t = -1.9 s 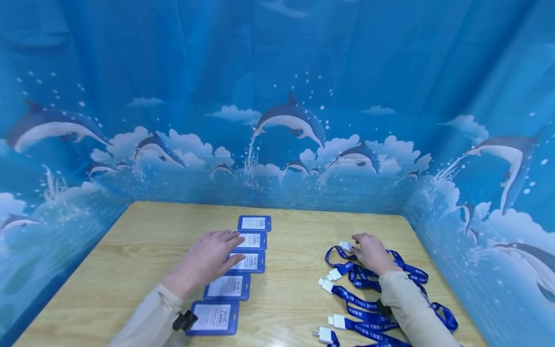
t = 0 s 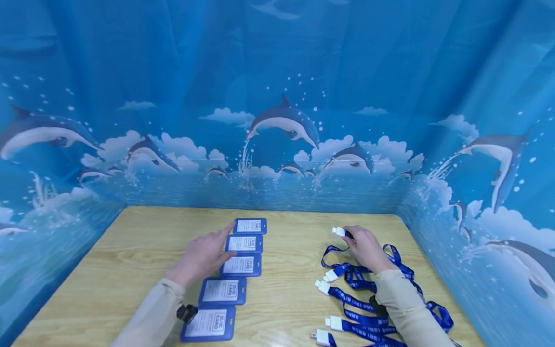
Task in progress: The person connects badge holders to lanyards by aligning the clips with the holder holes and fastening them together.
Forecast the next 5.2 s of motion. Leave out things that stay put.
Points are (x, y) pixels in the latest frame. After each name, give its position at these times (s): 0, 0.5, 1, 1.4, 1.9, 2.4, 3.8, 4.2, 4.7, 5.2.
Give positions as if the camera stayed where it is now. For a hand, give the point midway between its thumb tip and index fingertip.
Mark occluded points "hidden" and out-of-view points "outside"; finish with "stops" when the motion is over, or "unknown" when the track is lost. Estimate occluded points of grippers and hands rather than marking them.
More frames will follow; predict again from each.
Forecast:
blue lanyard with white clip: (345, 250) (344, 249) (342, 247) (341, 247) (339, 248) (337, 248) (332, 248) stops
left hand: (235, 237) (232, 237) (242, 234) (245, 235) (248, 239) unknown
right hand: (343, 234) (340, 233) (338, 231) (336, 232) (333, 233) (331, 233) (325, 232) stops

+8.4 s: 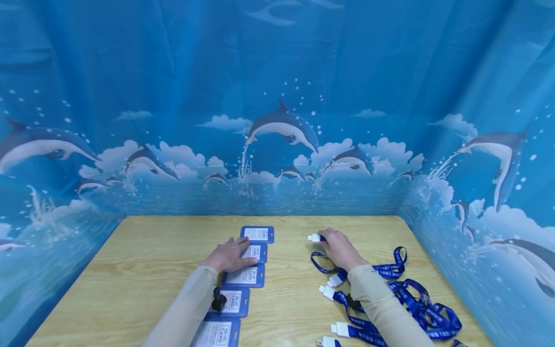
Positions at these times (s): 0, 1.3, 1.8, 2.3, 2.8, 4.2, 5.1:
blue lanyard with white clip: (328, 256) (327, 257) (327, 258) (325, 257) (324, 259) (363, 266) (361, 266)
right hand: (317, 239) (316, 239) (315, 239) (312, 239) (311, 239) (305, 240) (303, 240)

